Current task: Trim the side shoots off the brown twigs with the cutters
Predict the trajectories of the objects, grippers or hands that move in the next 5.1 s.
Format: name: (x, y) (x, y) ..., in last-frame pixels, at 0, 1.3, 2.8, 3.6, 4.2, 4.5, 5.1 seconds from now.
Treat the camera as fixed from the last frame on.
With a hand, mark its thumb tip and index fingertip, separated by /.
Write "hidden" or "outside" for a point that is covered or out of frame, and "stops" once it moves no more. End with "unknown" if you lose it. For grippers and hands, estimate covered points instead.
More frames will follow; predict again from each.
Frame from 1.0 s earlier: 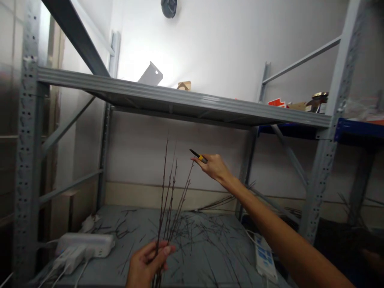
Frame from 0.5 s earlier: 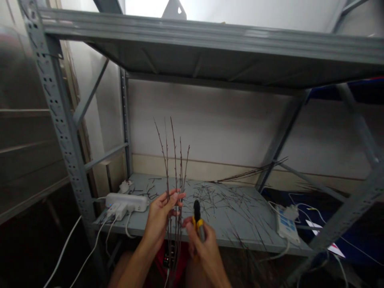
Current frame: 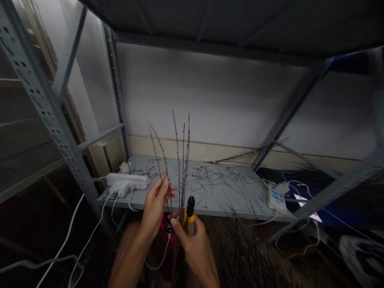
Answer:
yellow-handled cutters: (191, 218) (210, 235) (222, 222) (215, 177) (225, 150) (223, 144) (214, 145)
small bunch of brown twigs: (178, 192) (196, 200) (195, 187) (199, 188) (196, 178) (198, 174) (177, 172)
left hand: (168, 181)/(168, 173) (190, 191)/(188, 186) (195, 174)/(193, 169) (202, 183)/(200, 182) (199, 179)/(196, 175) (201, 179)/(197, 175) (194, 177)/(190, 172)
right hand: (175, 217)/(175, 215) (193, 232)/(193, 229) (205, 222)/(207, 219) (216, 176)/(216, 172) (225, 159)/(231, 148) (226, 154)/(231, 144) (225, 144)/(222, 144)

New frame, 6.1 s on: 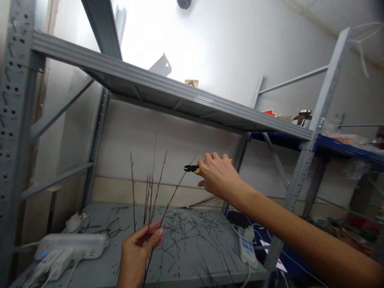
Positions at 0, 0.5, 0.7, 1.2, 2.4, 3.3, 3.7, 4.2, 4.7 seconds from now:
yellow-handled cutters: (197, 169) (196, 170) (195, 170) (203, 167) (202, 163) (176, 177) (169, 184) (171, 182) (172, 181)
small bunch of brown twigs: (148, 220) (144, 227) (142, 227) (143, 219) (144, 220) (146, 222) (141, 223) (136, 222) (140, 220)
left hand: (164, 231)/(159, 223) (161, 231)/(158, 223) (160, 229)/(157, 221) (161, 228)/(157, 222) (164, 230)/(159, 224) (164, 224)/(161, 218) (161, 223)/(159, 217) (157, 222)/(156, 215) (160, 222)/(159, 216)
right hand: (202, 181)/(204, 168) (201, 183)/(203, 169) (200, 176)/(202, 172) (197, 178)/(209, 172) (195, 174)/(203, 170) (176, 189)/(182, 177) (171, 192)/(173, 179) (166, 196)/(177, 183) (166, 197)/(178, 184)

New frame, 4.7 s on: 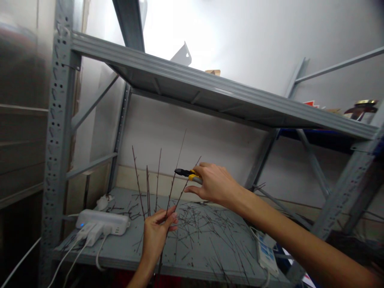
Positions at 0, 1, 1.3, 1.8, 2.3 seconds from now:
yellow-handled cutters: (191, 174) (193, 175) (213, 176) outside hidden
small bunch of brown twigs: (160, 208) (164, 209) (168, 211) (212, 221) hidden
left hand: (178, 213)/(177, 207) (185, 220)/(184, 215) (185, 218)/(183, 212) (238, 227)/(235, 218) outside
right hand: (185, 190)/(196, 178) (197, 179)/(198, 182) (206, 179)/(209, 181) outside/(197, 285) unknown

